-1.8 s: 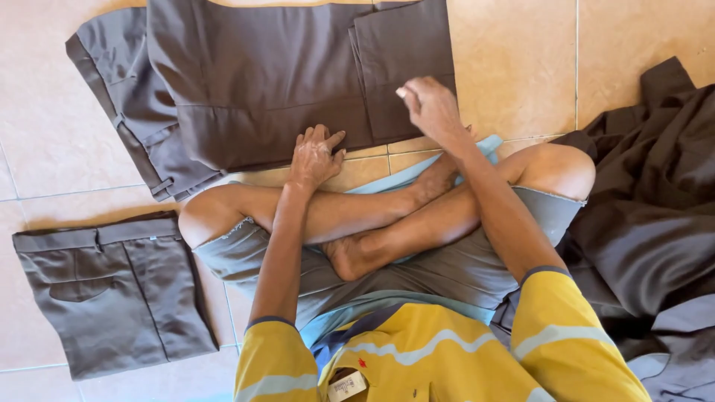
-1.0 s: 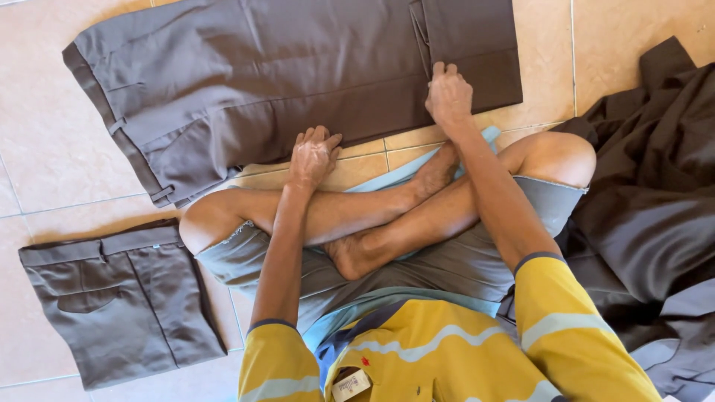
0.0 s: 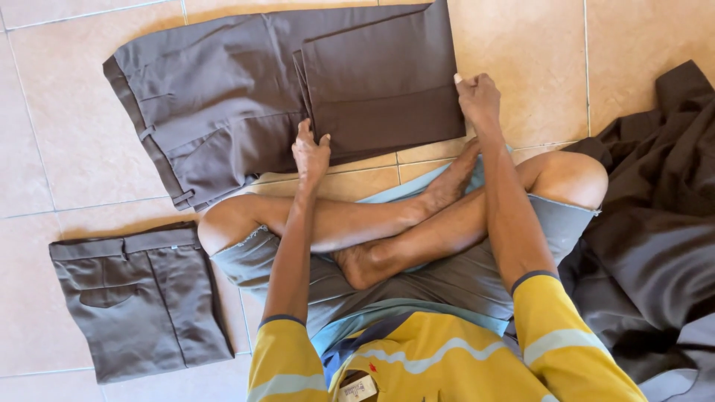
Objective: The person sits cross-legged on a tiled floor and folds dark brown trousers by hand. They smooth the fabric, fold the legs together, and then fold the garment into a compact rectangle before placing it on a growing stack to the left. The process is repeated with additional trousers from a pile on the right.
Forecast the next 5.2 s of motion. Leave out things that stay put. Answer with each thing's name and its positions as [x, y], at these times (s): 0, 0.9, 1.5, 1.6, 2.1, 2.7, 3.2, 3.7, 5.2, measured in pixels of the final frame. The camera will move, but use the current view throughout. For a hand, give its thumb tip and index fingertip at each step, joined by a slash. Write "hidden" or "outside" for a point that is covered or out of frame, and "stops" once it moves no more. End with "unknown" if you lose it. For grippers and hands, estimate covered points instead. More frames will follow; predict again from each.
dark brown trousers: [290, 98] [330, 96] [338, 94] [342, 95] [376, 96] [333, 97] [340, 94] [349, 98] [361, 69]
left hand: [326, 136]/[310, 120] [379, 127]/[361, 125] [348, 118]/[341, 118] [349, 129]/[337, 116] [397, 146]/[403, 138] [390, 163]/[398, 156] [355, 140]/[331, 126] [297, 128]/[265, 126] [345, 160]/[344, 157]
right hand: [461, 79]/[471, 83] [501, 67]/[508, 80] [495, 77]/[508, 80] [498, 70]/[506, 72] [498, 11]/[511, 16] [398, 126]/[415, 124] [382, 123]/[408, 90] [374, 131]/[399, 99] [409, 125]/[427, 132]

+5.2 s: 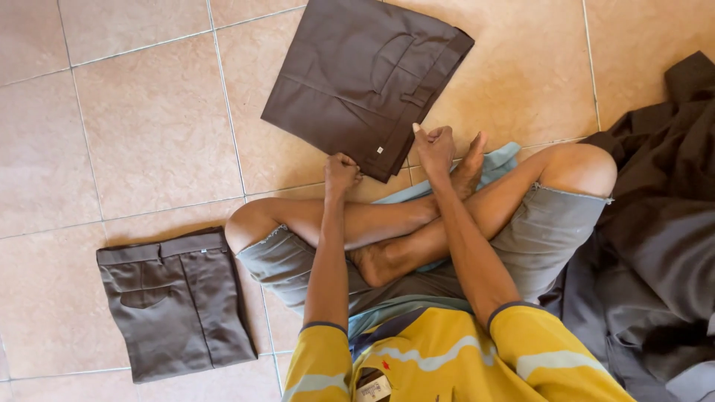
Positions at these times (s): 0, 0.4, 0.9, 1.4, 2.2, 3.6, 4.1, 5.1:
dark brown trousers: [366, 80] [367, 81] [392, 70] [400, 77] [387, 79] [349, 86] [342, 90] [367, 94]
left hand: [355, 167]/[354, 164] [362, 172]/[364, 170] [358, 163]/[360, 162] [374, 165]/[373, 163] [324, 141]/[327, 151] [354, 149]/[328, 126] [359, 139]/[313, 121] [370, 142]/[329, 119]
right hand: [413, 129]/[431, 135] [393, 141]/[413, 143] [455, 112]/[478, 92] [433, 126]/[441, 95] [406, 162]/[420, 143] [432, 109]/[458, 80] [425, 114]/[437, 119] [395, 132]/[416, 105]

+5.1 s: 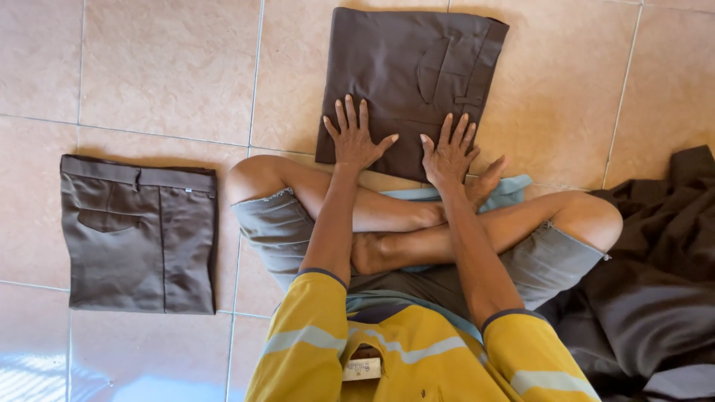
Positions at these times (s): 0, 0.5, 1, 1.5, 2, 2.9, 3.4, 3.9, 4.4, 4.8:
dark brown trousers: [409, 89] [408, 95] [407, 95] [409, 96] [410, 97] [417, 100] [287, 119] [4, 285] [106, 267] [101, 265]
left hand: [397, 138]/[363, 102] [378, 112]/[342, 88] [379, 119]/[339, 92] [360, 128]/[319, 106] [346, 117]/[317, 109] [350, 120]/[329, 106] [206, 173]/[194, 183] [1, 372]/[12, 392] [146, 323]/[150, 331] [140, 316]/[131, 336]
right hand: [424, 136]/[450, 116] [427, 132]/[454, 112] [444, 126]/[467, 108] [457, 124]/[482, 124] [460, 118]/[482, 125] [469, 112]/[479, 103] [361, 83]/[359, 67] [28, 195]/[17, 178] [177, 220]/[152, 207] [178, 217]/[152, 199]

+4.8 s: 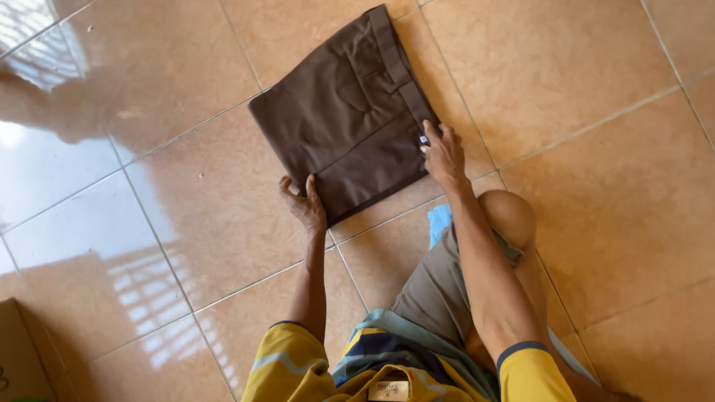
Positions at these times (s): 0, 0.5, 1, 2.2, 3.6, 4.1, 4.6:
dark brown trousers: [344, 117] [388, 102] stops
dark brown trousers: hidden hidden outside outside outside outside [683, 284]
left hand: [313, 175]/[289, 179] [450, 203]/[431, 187] outside outside outside outside [603, 300]/[632, 296]
right hand: [425, 151]/[430, 121] [653, 268]/[710, 260] outside outside outside outside [643, 337]/outside

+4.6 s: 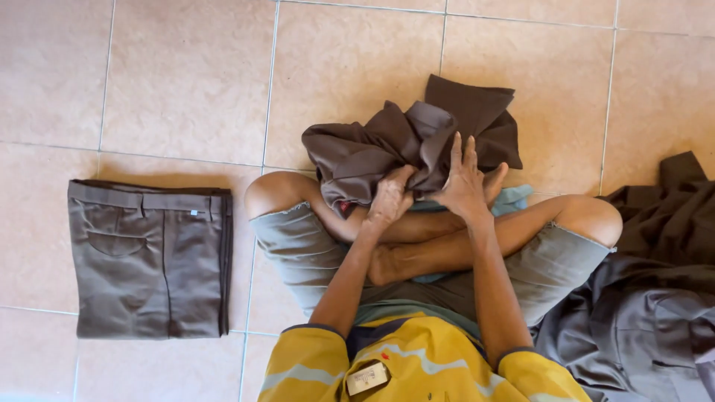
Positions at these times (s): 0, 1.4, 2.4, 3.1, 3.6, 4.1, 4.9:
dark brown trousers: [411, 143] [434, 95] [396, 116] [407, 126] [617, 95] [445, 120] [455, 120]
left hand: [411, 189]/[417, 170] [303, 141]/[303, 124] [283, 149]/[281, 129] [445, 157]/[443, 130] [568, 107]/[629, 17] [363, 145]/[355, 141] [382, 145]/[374, 130]
right hand: [432, 195]/[453, 134] [467, 147]/[473, 150] [472, 146]/[491, 142] [455, 163]/[482, 111] [628, 117]/[712, 43] [431, 179]/[432, 154] [449, 145]/[421, 147]

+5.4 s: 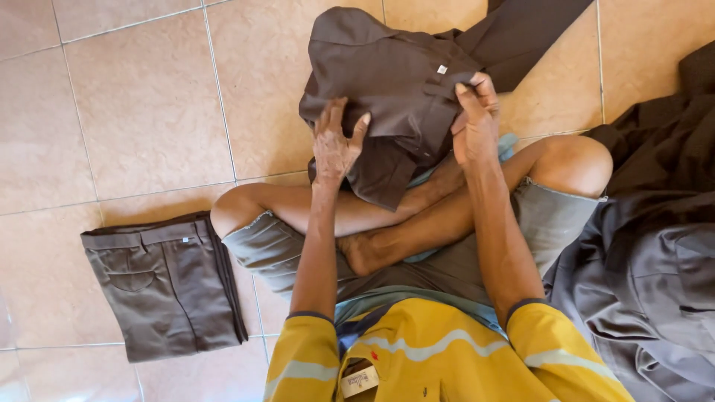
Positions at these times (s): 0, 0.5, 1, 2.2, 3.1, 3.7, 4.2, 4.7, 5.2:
dark brown trousers: [408, 95] [402, 91] [383, 110] [409, 87] [363, 87] [346, 95] [328, 87] [341, 95] [366, 108]
left hand: [369, 121]/[350, 103] [387, 140]/[348, 102] [304, 100]/[309, 93] [404, 130]/[412, 114] [198, 146]/[203, 157] [195, 145]/[199, 153] [189, 161]/[192, 162] [188, 160]/[194, 171] [200, 153]/[201, 158]
right hand: [456, 88]/[460, 81] [415, 116]/[429, 113] [420, 135]/[421, 116] [417, 140]/[421, 117] [487, 90]/[482, 68] [415, 148]/[407, 136] [405, 84]/[411, 55] [415, 102]/[437, 110] [396, 110]/[402, 102]

